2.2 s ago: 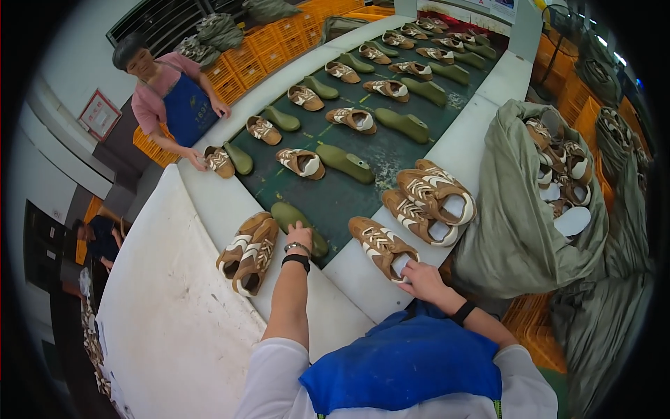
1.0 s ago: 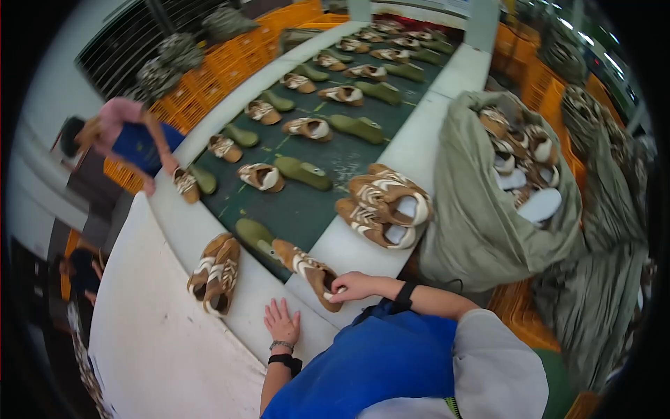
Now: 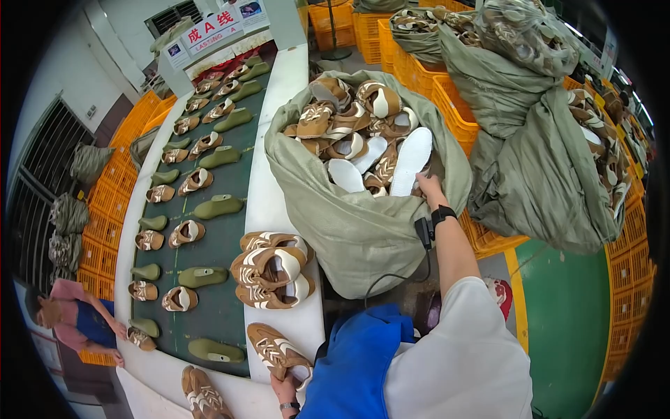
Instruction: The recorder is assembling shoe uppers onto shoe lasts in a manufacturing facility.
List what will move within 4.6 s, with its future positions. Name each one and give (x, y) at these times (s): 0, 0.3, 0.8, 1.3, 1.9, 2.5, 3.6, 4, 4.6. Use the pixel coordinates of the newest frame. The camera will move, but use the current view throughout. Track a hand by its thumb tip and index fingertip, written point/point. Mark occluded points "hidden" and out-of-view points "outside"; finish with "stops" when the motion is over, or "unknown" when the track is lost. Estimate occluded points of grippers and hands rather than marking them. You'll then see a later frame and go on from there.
brown and white shoe upper: (281, 354) (280, 356) (283, 357) (250, 403) (253, 366) (252, 385) (253, 416) (220, 366) (183, 337)
brown and white shoe upper: (411, 162) (377, 164) (205, 236) (268, 319) stops
brown and white shoe upper: (345, 176) (345, 176) (345, 176) (345, 176) (333, 179) (174, 292) (233, 397) stops
left hand: (290, 374)/(281, 366) (291, 374)/(281, 365) (290, 377)/(280, 368) (269, 409)/(255, 400) (267, 385)/(253, 373) (270, 404)/(256, 398) outside (245, 386)/(229, 385) (284, 406)/(275, 403)
right hand: (423, 171)/(428, 175) (394, 178)/(400, 174) (287, 254)/(280, 228) (279, 298)/(273, 295) (348, 215)/(348, 202) (258, 308)/(229, 289) (263, 392)/(244, 388) (259, 385)/(245, 380) (197, 344)/(190, 341)

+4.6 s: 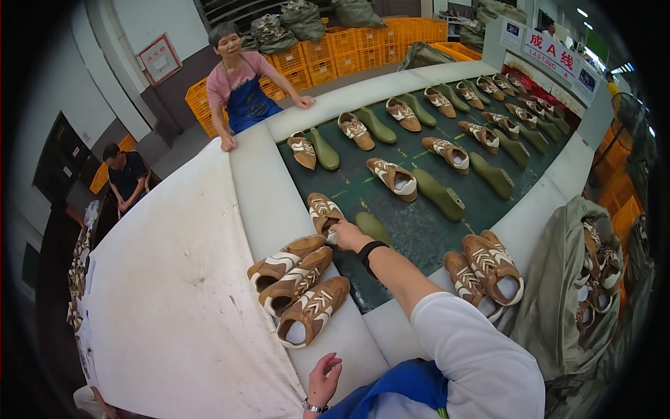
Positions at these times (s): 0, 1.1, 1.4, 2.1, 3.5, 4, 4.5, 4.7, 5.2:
brown and white shoe upper: (327, 217) (372, 216) stops
brown and white shoe upper: (575, 292) (575, 292) (569, 285) (595, 305) (413, 340) stops
brown and white shoe upper: hidden hidden hidden hidden (607, 296) (413, 292) (294, 308) (299, 287) (324, 290)
left hand: (340, 365)/(335, 354) (469, 353)/(477, 339) (494, 346)/(504, 331) (564, 307)/(558, 303) (471, 335)/(471, 320) (382, 333)/(381, 310) (269, 326)/(265, 326) (278, 304)/(272, 303) (326, 302)/(314, 281)
right hand: (336, 239)/(332, 228) (560, 324)/(566, 313) (552, 288)/(554, 286) (604, 296)/(603, 287) (602, 321)/(617, 304) (537, 316)/(544, 297) (543, 304)/(544, 292) (559, 310)/(560, 298) (549, 301)/(547, 295)

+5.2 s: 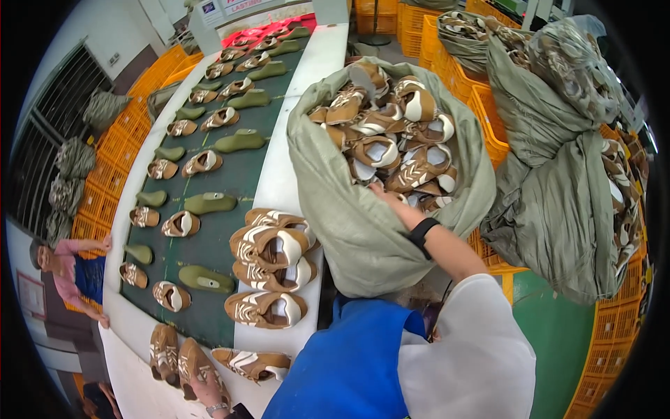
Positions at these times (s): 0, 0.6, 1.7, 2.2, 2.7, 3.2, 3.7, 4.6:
brown and white shoe upper: (199, 372) (163, 370) stops
brown and white shoe upper: hidden (420, 170) (323, 278) (178, 379) (138, 355) stops
brown and white shoe upper: hidden hidden hidden hidden hidden hidden (335, 171) (234, 298)
left hand: (211, 376)/(193, 370) (268, 308)/(259, 289) (337, 360)/(280, 320) (208, 408)/(179, 404) (222, 383)/(192, 368) (182, 373)/(163, 357) (221, 353)/(202, 336) (257, 327)/(222, 301)
right hand: (373, 192)/(370, 187) (472, 148)/(465, 142) (376, 170)/(370, 165) (307, 211)/(299, 202) (324, 224)/(318, 217) (394, 168)/(391, 161) (327, 178)/(340, 164) (294, 314)/(276, 266)

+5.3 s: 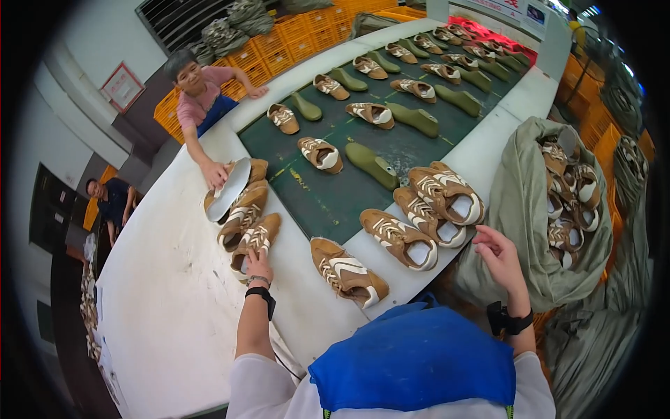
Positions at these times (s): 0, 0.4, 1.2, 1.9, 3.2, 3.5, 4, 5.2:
brown and white shoe upper: (256, 246) (250, 229) (250, 237) stops
brown and white shoe upper: hidden hidden (560, 183) (531, 233) (340, 243) (346, 230) (269, 262) (270, 212)
left hand: (270, 266)/(264, 251) (253, 248)/(247, 229) (399, 259)/(406, 237) (455, 213)/(468, 192) (322, 260)/(312, 238) (284, 257)/(307, 244) (268, 300)/(260, 289) (373, 242)/(378, 221)
right hand: (482, 247)/(480, 228) (565, 218)/(565, 211) (535, 184)/(551, 179) (491, 257)/(507, 230) (393, 196)/(381, 192) (401, 203)/(390, 197) (382, 230)/(376, 219) (511, 214)/(523, 212)

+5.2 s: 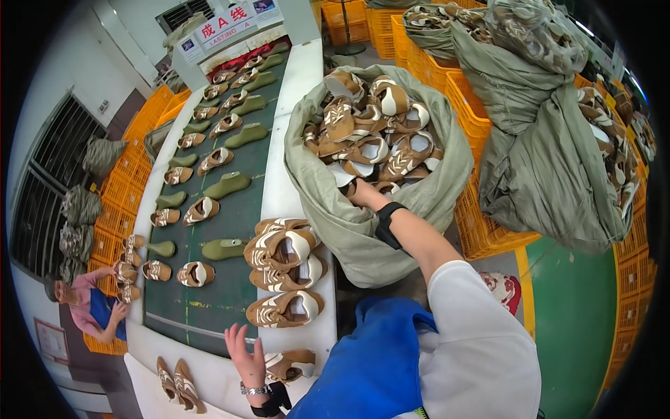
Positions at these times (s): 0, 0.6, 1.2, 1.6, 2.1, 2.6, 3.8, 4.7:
brown and white shoe upper: (343, 176) (392, 130) (259, 284) (273, 287) (266, 303) (273, 305) (272, 343) (283, 287)
left hand: (258, 343)/(244, 329) (297, 323)/(289, 305) (207, 341)/(217, 317) (259, 349)/(262, 331) (228, 365)/(253, 341) (236, 366)/(248, 345) (279, 378)/(264, 372) (301, 347)/(272, 340)
right hand: (342, 202)/(354, 184) (416, 141)/(415, 125) (303, 244)/(296, 236) (271, 234)/(277, 245) (264, 235)/(263, 239) (271, 239)/(267, 248) (331, 211)/(325, 211) (315, 298)/(303, 291)

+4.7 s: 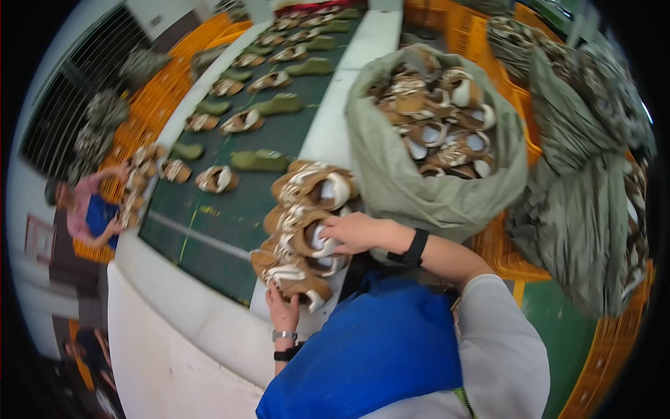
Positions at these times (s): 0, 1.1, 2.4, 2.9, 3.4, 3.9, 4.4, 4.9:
brown and white shoe upper: hidden (366, 92) (279, 275) (284, 286) (266, 293) (272, 270) (292, 272) (292, 273)
left hand: (297, 298)/(271, 282) (270, 314)/(257, 303) (250, 274)/(265, 259) (234, 275)/(249, 258) (216, 288)/(244, 261) (201, 298)/(214, 282) (272, 295)/(255, 283) (270, 304)/(253, 293)
right hand: (338, 250)/(328, 239) (406, 94)/(405, 88) (311, 327)/(298, 308) (320, 326)/(316, 307) (300, 349)/(291, 335) (316, 226)/(298, 244) (326, 304)/(319, 288) (475, 156)/(474, 149)

